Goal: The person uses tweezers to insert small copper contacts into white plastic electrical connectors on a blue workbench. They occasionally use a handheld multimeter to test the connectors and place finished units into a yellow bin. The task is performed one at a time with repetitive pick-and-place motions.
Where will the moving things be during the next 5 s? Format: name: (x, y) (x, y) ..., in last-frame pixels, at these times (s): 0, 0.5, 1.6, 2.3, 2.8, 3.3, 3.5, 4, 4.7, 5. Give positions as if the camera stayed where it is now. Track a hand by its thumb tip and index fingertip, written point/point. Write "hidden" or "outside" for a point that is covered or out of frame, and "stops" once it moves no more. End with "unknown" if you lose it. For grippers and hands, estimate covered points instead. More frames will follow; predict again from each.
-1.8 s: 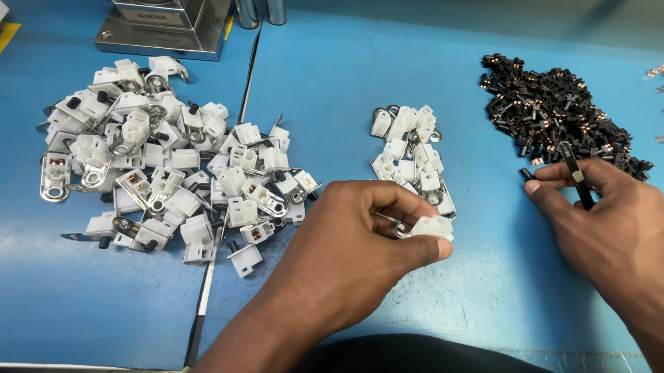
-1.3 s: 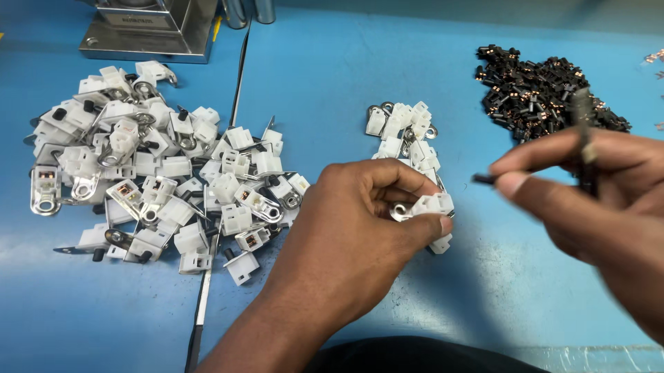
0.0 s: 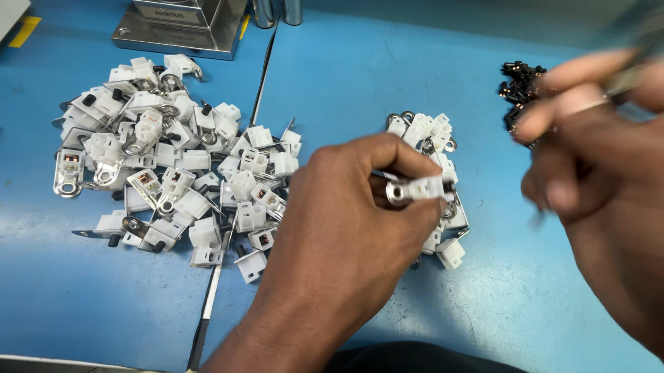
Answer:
black tweezers: (597, 114) (511, 186) (554, 151) (560, 136) (559, 126) (596, 164) (601, 170) (605, 188) (548, 203) (557, 179)
white connector with metal tab: (419, 190) hidden (426, 189) (440, 193) (440, 197) (404, 183) (304, 158) (331, 161) stops
black plunger with copper contact: (449, 188) hidden (446, 183) hidden hidden hidden hidden (318, 165) stops
black plunger with copper contact: hidden hidden hidden hidden hidden hidden hidden (526, 187) (481, 180) (452, 175)
left hand: (421, 218)/(418, 202) (426, 156)/(441, 141) (450, 211)/(434, 182) (459, 209)/(442, 193) (451, 213)/(436, 194) (435, 180)/(423, 163) (303, 185)/(297, 167) (485, 213)/(476, 174) (468, 206)/(455, 213) (447, 190)/(459, 189)
right hand: (577, 96)/(555, 86) (469, 181)/(456, 183) (558, 115)/(517, 110) (564, 107)/(547, 94) (537, 97)/(515, 93) (601, 132)/(589, 132) (561, 180)/(580, 178) (536, 199)/(533, 200) (491, 224)/(486, 208) (503, 195)/(495, 190)

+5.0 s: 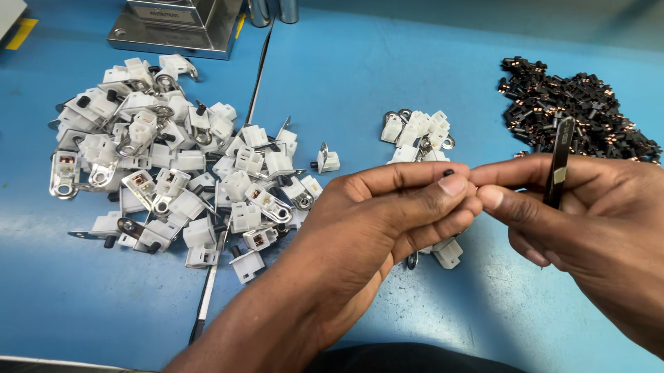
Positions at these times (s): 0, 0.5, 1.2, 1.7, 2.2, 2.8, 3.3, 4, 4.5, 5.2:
black tweezers: (557, 176) (560, 153) (541, 202) (582, 182) (625, 208) outside (592, 210) (606, 210) (619, 209) (613, 209)
white connector with metal tab: (393, 227) (393, 227) (393, 227) (393, 227) (393, 227) (393, 227) (393, 227) (406, 210) (496, 227) (498, 231)
black plunger with copper contact: (448, 173) (444, 169) hidden hidden (474, 199) (536, 214) (525, 196) (518, 185) (488, 193) (511, 207)
left hand: (443, 188)/(457, 187) (421, 163)/(437, 174) (429, 179)/(437, 201) (430, 186)/(450, 200) (456, 197)/(477, 196) (508, 211)/(516, 211) (530, 237)/(505, 243) (430, 232)/(391, 203) (531, 240)/(491, 220) (529, 230)/(512, 213)
right hand: (502, 193)/(495, 188) (464, 169)/(471, 132) (458, 192)/(449, 159) (472, 179)/(473, 156) (502, 193)/(505, 162) (558, 232)/(552, 173) (521, 222)/(505, 216) (529, 173)/(516, 178) (510, 217)/(498, 201) (520, 210)/(528, 189)

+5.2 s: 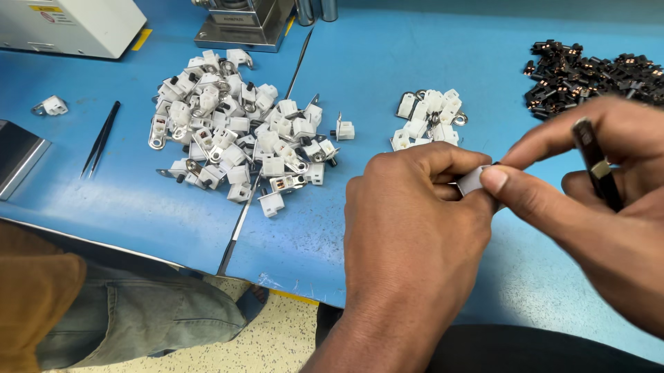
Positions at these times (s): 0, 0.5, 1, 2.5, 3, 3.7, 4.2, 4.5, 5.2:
black tweezers: (599, 168) (584, 150) (579, 147) (553, 157) (561, 130) (560, 161) (624, 169) (618, 168) (603, 164)
white connector with metal tab: (474, 181) (496, 189) (497, 197) (486, 205) (330, 189) stops
white connector with metal tab: (386, 164) (386, 164) (386, 164) (386, 164) (386, 164) (391, 188) (432, 206) (481, 206) (478, 208)
black plunger with copper contact: (495, 165) (503, 184) (505, 191) hidden hidden hidden (316, 192) stops
black plunger with copper contact: hidden hidden hidden hidden hidden hidden (544, 159) (524, 162) (496, 200)
left hand: (499, 178)/(493, 168) (530, 203)/(507, 191) (531, 220)/(503, 206) (523, 228)/(496, 220) (350, 194)/(338, 163) (398, 208)/(392, 168) (465, 225)/(436, 204) (537, 221)/(498, 215) (509, 228)/(481, 212)
right hand: (506, 169)/(521, 154) (613, 84)/(569, 84) (623, 74)/(538, 130) (608, 118)/(560, 123) (539, 147)/(536, 135) (516, 169)/(531, 148) (543, 143)/(531, 154) (552, 146)/(528, 136) (651, 61)/(572, 81)

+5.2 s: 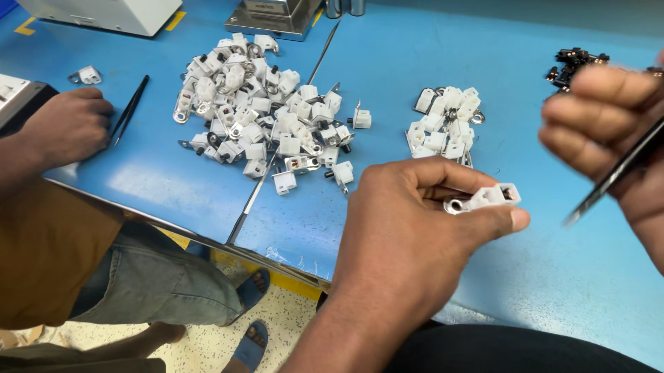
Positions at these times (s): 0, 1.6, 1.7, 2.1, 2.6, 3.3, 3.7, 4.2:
black tweezers: (620, 171) hidden hidden (599, 134) (607, 135) (611, 174) (612, 180) (498, 109)
white connector with metal tab: (488, 198) (563, 173) (555, 173) (555, 171) (560, 173) (545, 185) (549, 184) (446, 134)
black plunger with copper contact: (507, 193) hidden (568, 186) (569, 184) (576, 185) hidden hidden hidden
left hand: (518, 220)/(491, 205) (129, 137)/(117, 135) (133, 125)/(115, 129) (133, 125)/(111, 131) (189, 162)/(198, 165) (435, 218)/(401, 182) (442, 210)/(398, 170) (416, 209)/(407, 180)
right hand: outside/(595, 86) (565, 172)/(560, 198) (561, 169)/(560, 198) (559, 169)/(566, 193) (563, 163)/(568, 185) (543, 193)/(556, 197) (540, 195)/(546, 192) (461, 139)/(471, 131)

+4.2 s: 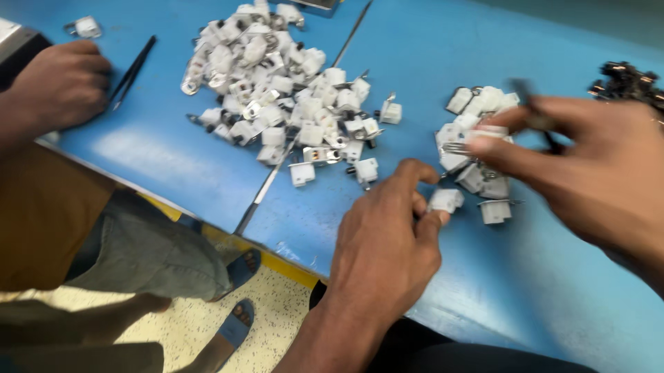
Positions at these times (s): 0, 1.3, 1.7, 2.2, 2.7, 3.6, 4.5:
black tweezers: (537, 119) (599, 104) (587, 172) (578, 186) (480, 262) (58, 348) (92, 330)
white connector with metal tab: (479, 140) (404, 163) stops
black plunger with copper contact: hidden hidden hidden (531, 192) (520, 204) stops
left hand: (438, 217)/(430, 184) (450, 229)/(440, 187) (447, 228)/(434, 188) (460, 212)/(431, 182) (462, 241)/(453, 232) outside (38, 295)/(58, 291)
right hand: (493, 147)/(502, 139) (564, 124)/(563, 114) (546, 180)/(552, 178) (526, 200)/(538, 175) (470, 271)/(454, 250) (430, 279)/(433, 288) (431, 270)/(436, 278)

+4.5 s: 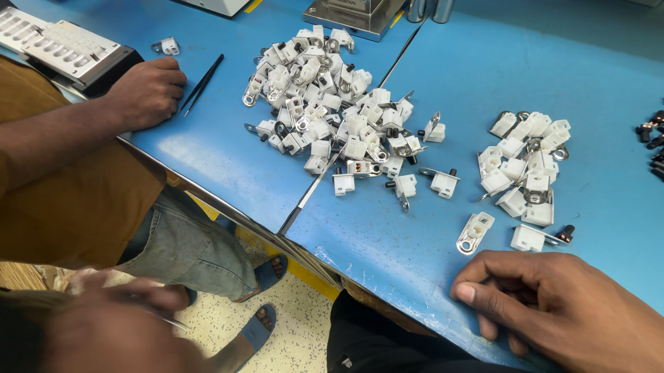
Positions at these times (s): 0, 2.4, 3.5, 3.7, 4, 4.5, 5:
black tweezers: (145, 309) outside outside outside outside outside outside
right hand: (464, 292)/(469, 301) outside/(648, 360) outside outside outside outside outside

